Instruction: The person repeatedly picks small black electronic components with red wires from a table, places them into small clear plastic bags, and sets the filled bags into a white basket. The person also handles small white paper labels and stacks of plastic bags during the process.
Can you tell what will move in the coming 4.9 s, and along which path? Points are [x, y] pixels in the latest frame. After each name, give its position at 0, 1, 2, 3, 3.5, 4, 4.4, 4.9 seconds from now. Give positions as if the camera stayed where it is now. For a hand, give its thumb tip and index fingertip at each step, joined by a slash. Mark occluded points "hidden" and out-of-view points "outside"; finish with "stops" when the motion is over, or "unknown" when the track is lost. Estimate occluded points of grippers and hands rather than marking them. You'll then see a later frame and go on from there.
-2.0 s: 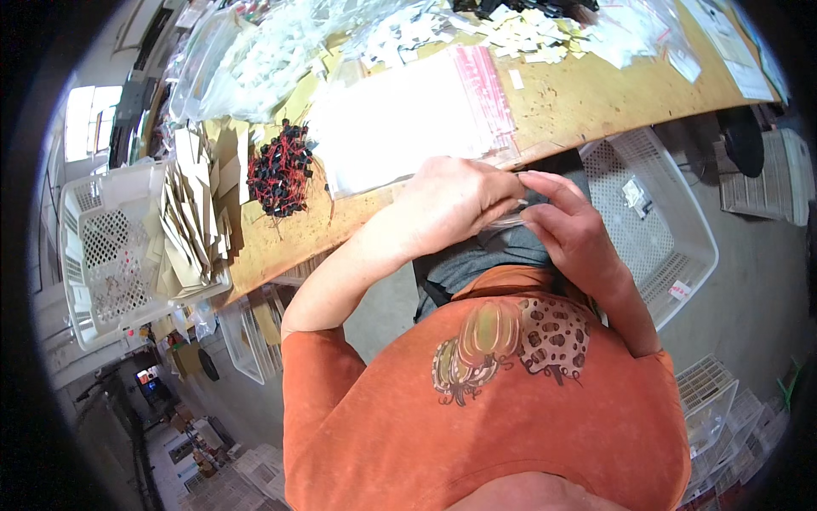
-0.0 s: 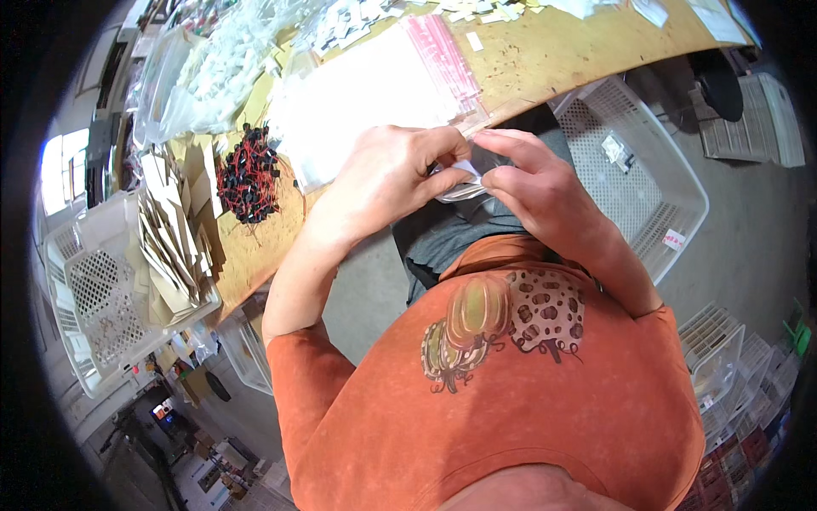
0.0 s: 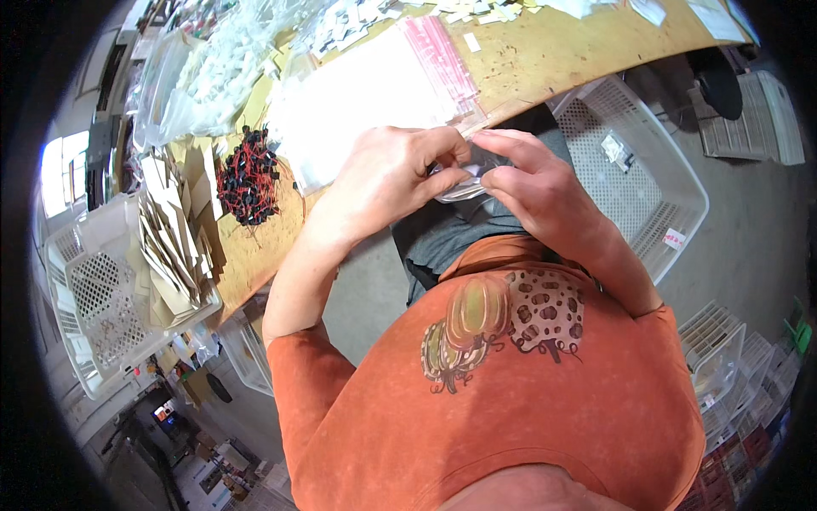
clear zip bag with red seal: [462, 183] [526, 146] [514, 155] [531, 143] [516, 155] [510, 164] [493, 172] [475, 181]
black battery holder with red wires: hidden hidden hidden hidden hidden [509, 128] [494, 151] [481, 170]
left hand: [459, 172]/[458, 157] [557, 46]/[549, 37] [509, 143]/[496, 137] outside unknown
right hand: [492, 189]/[498, 182] [554, 170]/[558, 166] [530, 170]/[535, 163] [556, 168]/[558, 156] [545, 172]/[545, 162] [533, 175]/[536, 164] [487, 211]/[482, 203] [511, 193]/[506, 186]

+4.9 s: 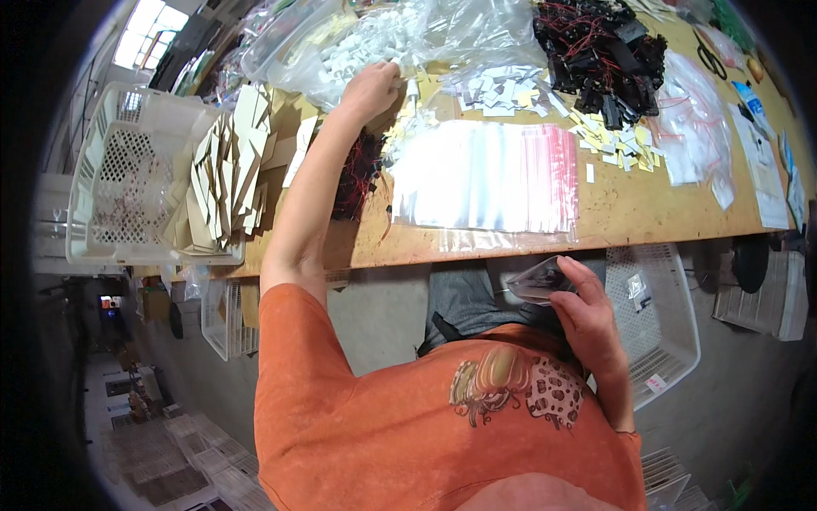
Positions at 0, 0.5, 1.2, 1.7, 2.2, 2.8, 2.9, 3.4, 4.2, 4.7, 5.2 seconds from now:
clear zip bag with red seal: [535, 281] [528, 282] [520, 283] [520, 290] [498, 291] [524, 298] [523, 297] [615, 288] hidden hidden hidden
clear zip bag with red seal: hidden hidden hidden hidden hidden hidden hidden hidden [487, 176] [483, 215] [477, 257]
black battery holder with red wires: [544, 275] [543, 275] [542, 276] [522, 294] hidden hidden hidden hidden hidden hidden hidden
small white plastic part: hidden [395, 62] [516, 288] [505, 299] hidden hidden hidden hidden hidden hidden hidden
left hand: [391, 84]/[392, 73] [405, 64]/[388, 62] [502, 301]/[517, 260] [488, 300]/[491, 291] [441, 272]/[455, 281] [530, 296]/[530, 285] [533, 294]/[529, 288] [521, 294]/[517, 295] [456, 164]/[450, 146] [367, 109]/[370, 106] [497, 309]/[515, 301]
right hand: [558, 302]/[558, 296] [556, 301]/[555, 294] [541, 306]/[542, 296] [537, 308]/[535, 299] [547, 291]/[544, 277] [545, 292]/[544, 284] [547, 294]/[547, 285] [652, 287]/[649, 283] [557, 280]/[556, 273] [545, 291]/[543, 284] [533, 287]/[522, 287]

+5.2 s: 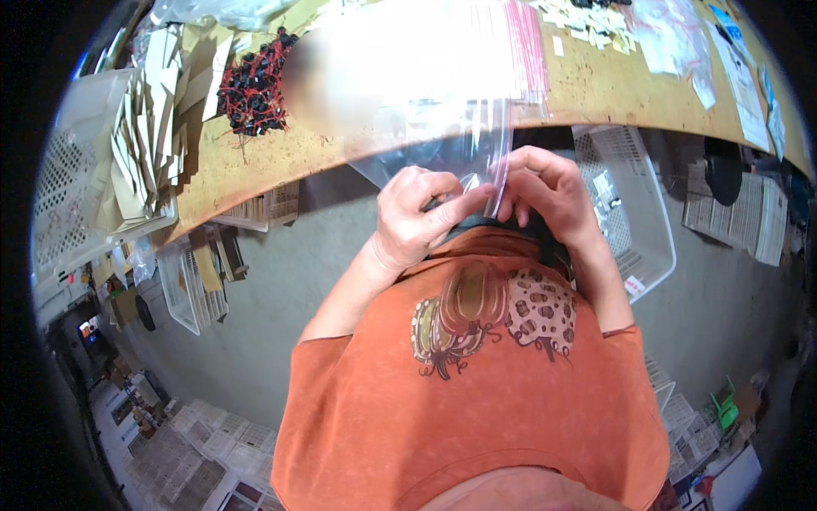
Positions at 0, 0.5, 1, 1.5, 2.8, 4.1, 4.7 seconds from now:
clear zip bag with red seal: [434, 143] [474, 176] [478, 168] [490, 168] [432, 183] [450, 200] [440, 174]
rectangular cardboard card: hidden hidden hidden hidden [404, 151] [454, 206] [437, 188]
left hand: [465, 203]/[487, 189] [445, 192]/[460, 187] [463, 175]/[462, 171] [476, 209]/[466, 206] [369, 179]/[339, 153] [374, 160]/[365, 143] [402, 172]/[404, 152]
right hand: [506, 173]/[492, 175] [490, 198]/[490, 205] [482, 186]/[487, 205] [499, 183]/[499, 175] [465, 191]/[458, 184] [487, 206]/[474, 200] [470, 191]/[460, 180]

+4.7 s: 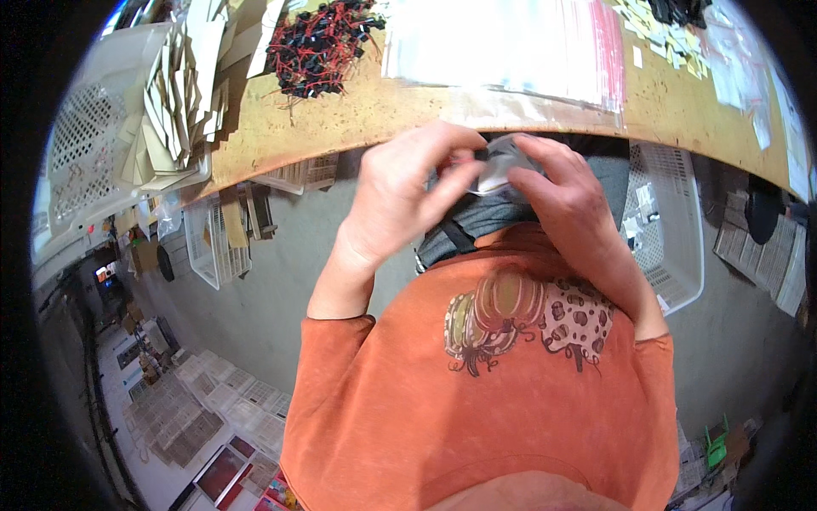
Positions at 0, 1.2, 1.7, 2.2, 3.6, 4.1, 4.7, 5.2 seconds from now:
clear zip bag with red seal: [500, 166] [509, 183] [512, 182] [515, 176] [591, 173] [571, 166] stops
rectangular cardboard card: [495, 180] [514, 190] [517, 190] [523, 184] [587, 178] [576, 178] stops
left hand: [464, 160]/[470, 139] outside outside outside [601, 164]/[608, 154] outside outside outside
right hand: [528, 188]/[520, 175] [546, 200]/[539, 189] [547, 199]/[542, 191] [550, 196]/[544, 185] [610, 196]/[610, 184] [598, 195]/[598, 185] [601, 197]/[600, 189] [596, 192]/[598, 184]

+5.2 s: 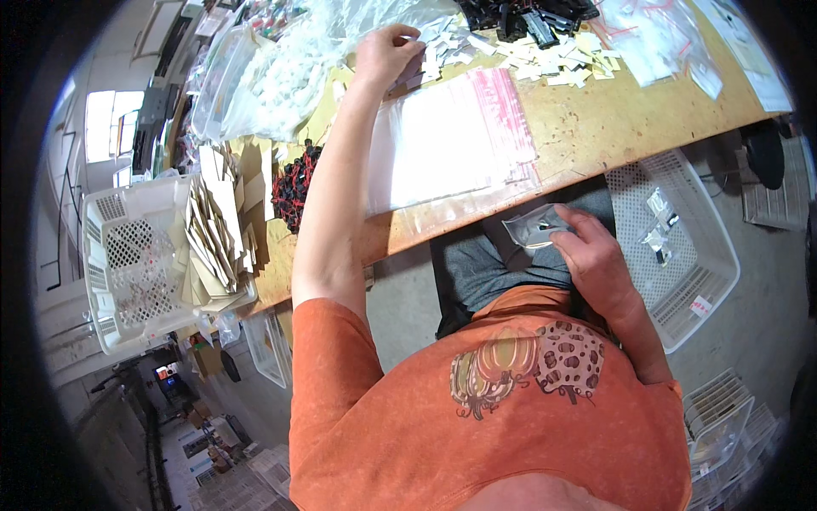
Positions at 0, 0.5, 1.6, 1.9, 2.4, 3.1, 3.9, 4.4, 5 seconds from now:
clear zip bag with red seal: [534, 227] [536, 229] [508, 262] [517, 248] [544, 235] [557, 234] [550, 259] [560, 240] [571, 236]
rectangular cardboard card: [539, 236] [539, 237] [517, 266] [528, 253] [550, 241] [565, 242] hidden hidden hidden
black battery holder with red wires: hidden hidden hidden hidden [517, 13] [537, 100] [546, 234] [560, 234] [577, 234]
small white paper label: hidden [407, 37] [488, 252] hidden hidden hidden hidden hidden hidden
left hand: [419, 44]/[413, 37] [408, 39]/[405, 40] [485, 251]/[478, 240] [498, 186]/[497, 182] [515, 21]/[515, 4] [447, 4]/outside [532, 261]/[549, 241] [617, 102]/[614, 87] [588, 47]/[589, 49]
right hand: [562, 242]/[560, 235] [566, 244]/[563, 238] [547, 278]/[538, 263] [558, 265]/[552, 251] [575, 257]/[572, 246] [587, 257]/[585, 244] [560, 272]/[561, 261] [581, 269]/[583, 260] [598, 261]/[594, 249]

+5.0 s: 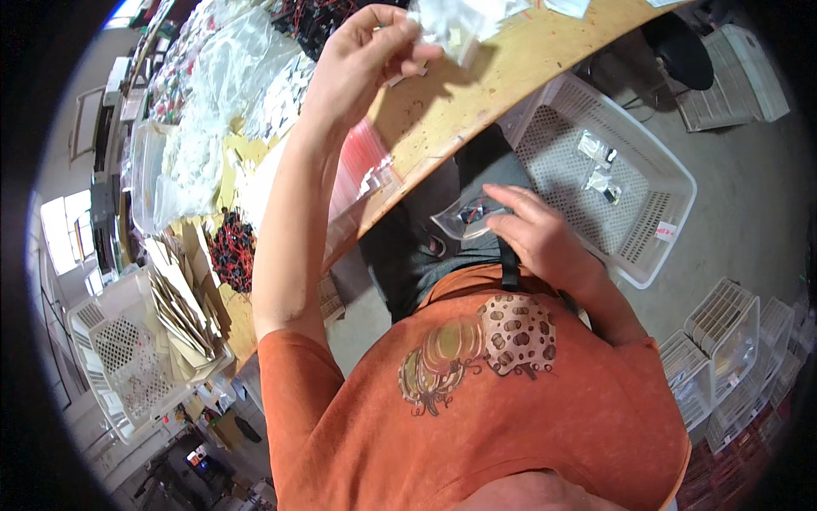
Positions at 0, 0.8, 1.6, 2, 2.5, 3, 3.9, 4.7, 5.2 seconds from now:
clear zip bag with red seal: [466, 216] [429, 238] [427, 236] [419, 242] [408, 261] [401, 269] [405, 266] [451, 226] [459, 233]
rectangular cardboard card: hidden hidden hidden hidden [419, 267] hidden hidden [462, 220] [470, 234]
black battery holder with red wires: [472, 212] [432, 238] [430, 242] [422, 240] hidden hidden hidden hidden hidden
small clear parts packet: [447, 28] hidden [252, 178] [296, 207] [402, 255] hidden hidden hidden hidden
left hand: [408, 31]/[414, 31] [328, 155]/[325, 144] [253, 143]/[236, 152] [277, 201]/[280, 175] [393, 285]/[369, 245] [377, 270]/[374, 276] [416, 260]/[409, 259] [410, 225]/[437, 221] [449, 229]/[446, 208]
right hand: [502, 231]/[496, 220] [462, 244]/[455, 240] [459, 242]/[452, 236] [455, 250]/[446, 244] [441, 269]/[428, 260] [433, 268]/[419, 263] [415, 255]/[416, 254] [481, 255]/[471, 255] [473, 221]/[471, 218]

